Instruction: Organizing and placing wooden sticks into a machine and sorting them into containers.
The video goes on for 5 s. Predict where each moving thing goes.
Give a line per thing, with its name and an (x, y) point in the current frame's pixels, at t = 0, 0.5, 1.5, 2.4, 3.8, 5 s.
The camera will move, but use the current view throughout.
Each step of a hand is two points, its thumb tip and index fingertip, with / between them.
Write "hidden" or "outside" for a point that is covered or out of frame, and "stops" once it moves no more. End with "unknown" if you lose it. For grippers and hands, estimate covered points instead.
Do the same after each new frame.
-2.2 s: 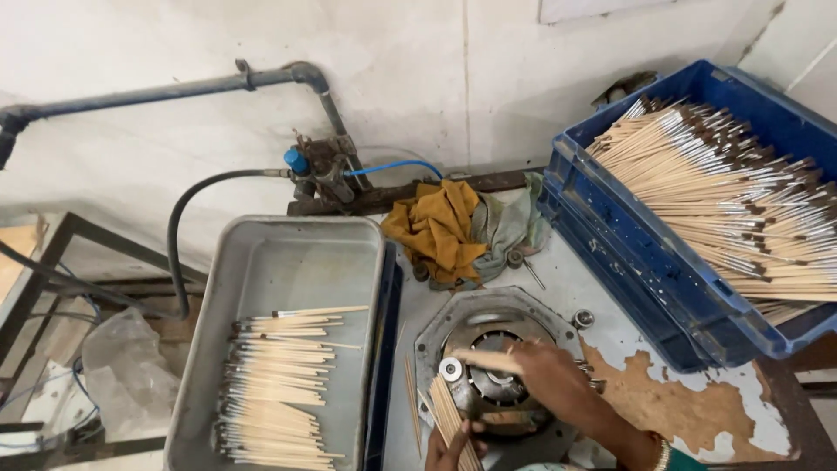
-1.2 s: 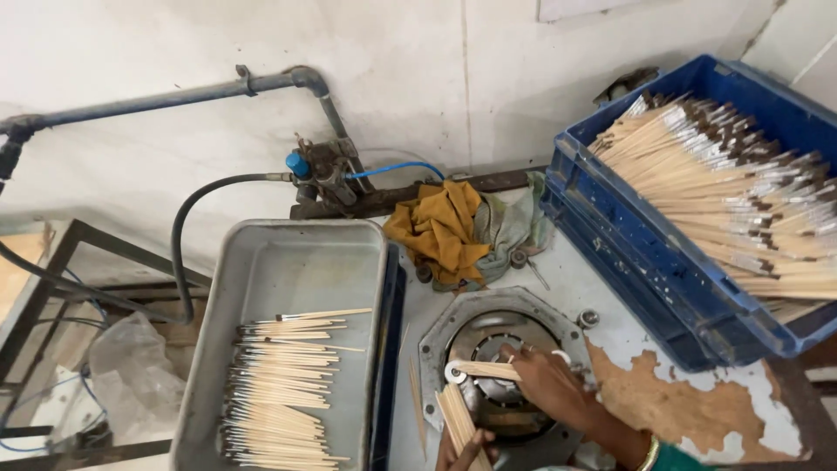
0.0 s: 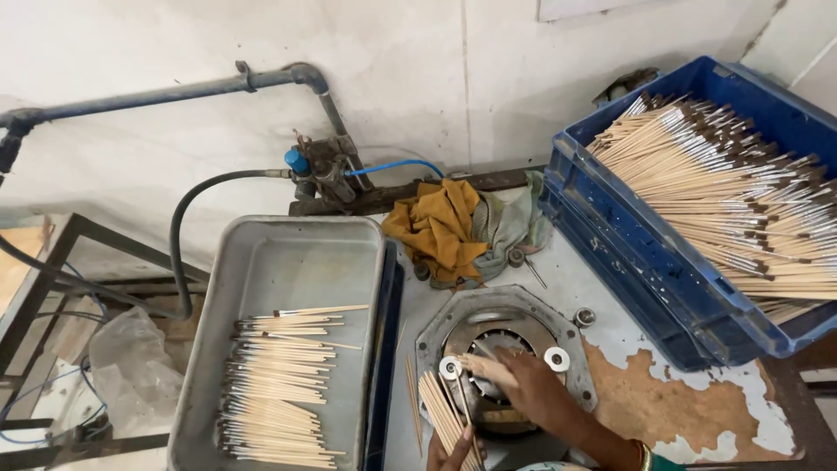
bundle of wooden-handled brushes: (490, 370) (502, 407) (512, 366) (517, 358) (494, 357) (497, 387)
small bundle of wooden-handled brushes: (445, 419) (465, 415) (448, 414) (449, 415) (446, 413) (463, 409)
right hand: (503, 387)/(495, 351) (502, 418)/(500, 390) (512, 382)/(511, 368) (516, 380)/(507, 358) (508, 374)/(497, 344) (496, 401)/(494, 382)

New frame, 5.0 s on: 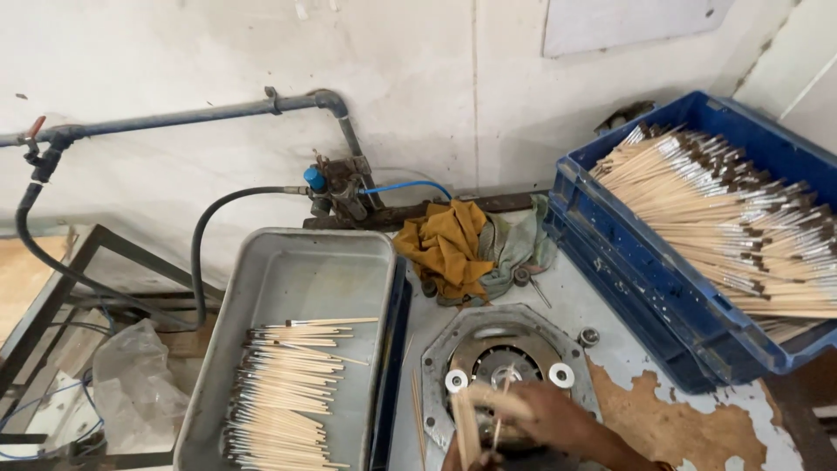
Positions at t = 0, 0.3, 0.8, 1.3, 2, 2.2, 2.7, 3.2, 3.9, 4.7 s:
bundle of wooden-handled brushes: (502, 402) (499, 384) (503, 386) (516, 391) (507, 388) (524, 383) (690, 265) hidden hidden hidden
small bundle of wooden-handled brushes: (467, 429) (455, 434) (464, 433) (469, 435) (474, 430) (464, 438) (464, 447) (468, 438) (462, 439) (393, 413)
left hand: (475, 442)/(468, 430) (478, 447)/(472, 437) (484, 445)/(487, 441) (493, 447)/(496, 434) (502, 452)/(506, 448) (494, 445)/(494, 439) (479, 448)/(469, 428) (481, 444)/(480, 431) (470, 445)/(473, 432) (412, 412)/(422, 425)
right hand: (501, 415)/(498, 397) (520, 387)/(515, 378) (497, 416)/(503, 418) (497, 405)/(507, 415) (493, 404)/(497, 405) (513, 409)/(504, 403) (697, 287)/(694, 261) (701, 253)/(682, 223) (635, 279)/(616, 237) (604, 334)/(581, 293)

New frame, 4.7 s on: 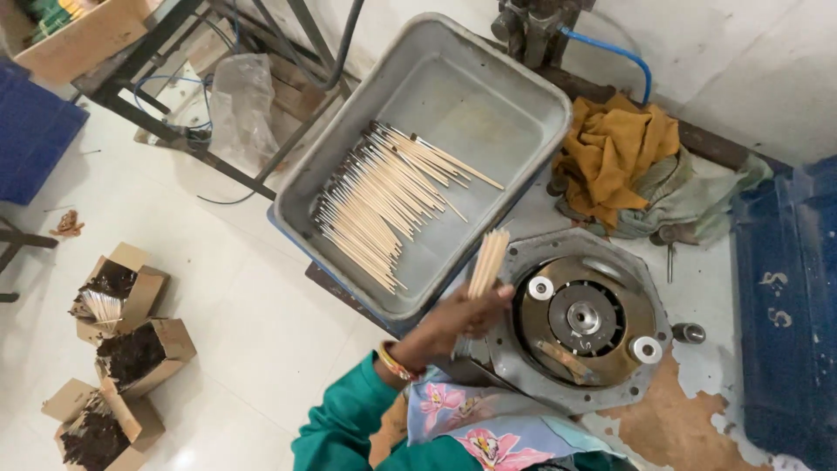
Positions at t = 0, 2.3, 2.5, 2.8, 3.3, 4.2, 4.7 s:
large bunch of wooden-handled brushes: (379, 203) (394, 218) (393, 201) (385, 194) (403, 244) (536, 401) (512, 343)
left hand: (504, 293)/(502, 307) (403, 223)/(411, 205) (405, 206)/(406, 189) (411, 207)/(398, 175) (426, 257)/(422, 241) (544, 382)/(544, 353) (533, 347)/(529, 332)

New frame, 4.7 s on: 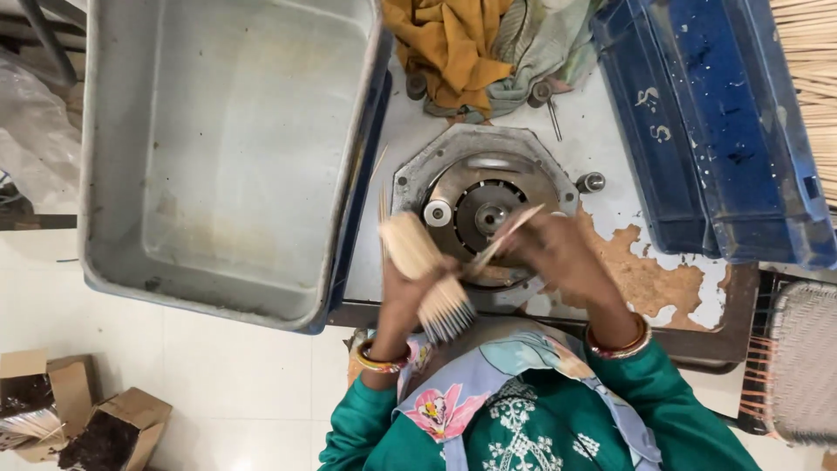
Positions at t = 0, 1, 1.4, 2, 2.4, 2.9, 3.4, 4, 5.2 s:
large bunch of wooden-handled brushes: (425, 272) (433, 276) (419, 290) (425, 274) (413, 294) (414, 269) (420, 287) (414, 292) (436, 279)
few wooden-handled brushes: (504, 239) (465, 265) (494, 214) (514, 233) (485, 215) (506, 212) (491, 234) (485, 215) (452, 267)
left hand: (445, 267)/(437, 253) (456, 286)/(447, 257) (431, 276)/(421, 262) (450, 272)/(441, 258) (424, 286)/(415, 266) (436, 258)/(425, 242) (444, 287)/(434, 265) (425, 278)/(421, 268) (464, 293)/(462, 269)
right hand: (499, 243)/(498, 234) (471, 271)/(472, 252) (515, 225)/(505, 217) (522, 260)/(493, 248) (494, 222)/(489, 212) (534, 222)/(514, 199) (489, 231)/(478, 233) (505, 219)/(495, 203) (473, 271)/(455, 243)

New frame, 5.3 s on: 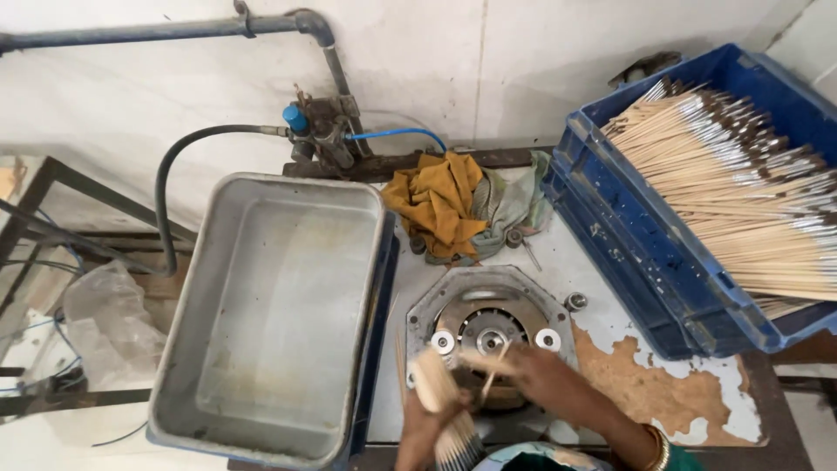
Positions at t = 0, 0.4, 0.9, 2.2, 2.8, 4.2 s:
few wooden-handled brushes: (488, 365) (482, 341) (505, 328) (480, 341) (480, 341) (493, 363)
left hand: (467, 400)/(452, 381) (440, 406)/(432, 398) (455, 385)/(445, 373) (452, 404)/(439, 391) (448, 400)/(439, 393) (471, 397)/(464, 378)
right hand: (502, 379)/(498, 370) (506, 343)/(495, 328) (510, 361)/(501, 346) (499, 350)/(488, 334) (511, 347)/(496, 329) (501, 386)/(499, 377)

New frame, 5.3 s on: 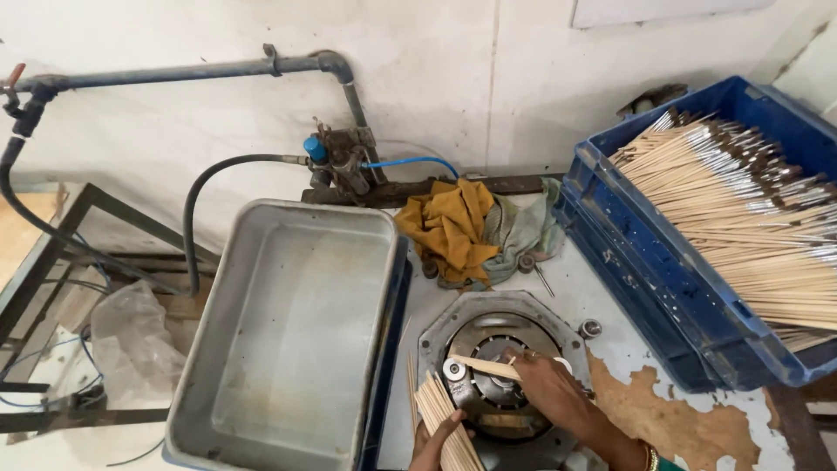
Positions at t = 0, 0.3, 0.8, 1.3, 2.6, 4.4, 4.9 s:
large bunch of wooden-handled brushes: (446, 423) (449, 429) (444, 419) (448, 420) (445, 425) hidden (466, 407)
few wooden-handled brushes: (492, 368) (492, 367) (489, 364) (482, 384) (491, 371) (490, 374) (483, 417)
left hand: (457, 411)/(449, 407) (469, 434)/(456, 420) (459, 416)/(446, 407) (476, 437)/(468, 410) (457, 423)/(451, 414) unknown
right hand: (516, 369)/(503, 356) (512, 378)/(498, 361) (529, 369)/(527, 368) (498, 396)/(494, 367) (516, 374)/(506, 365) (517, 374)/(507, 360) (507, 430)/(498, 413)

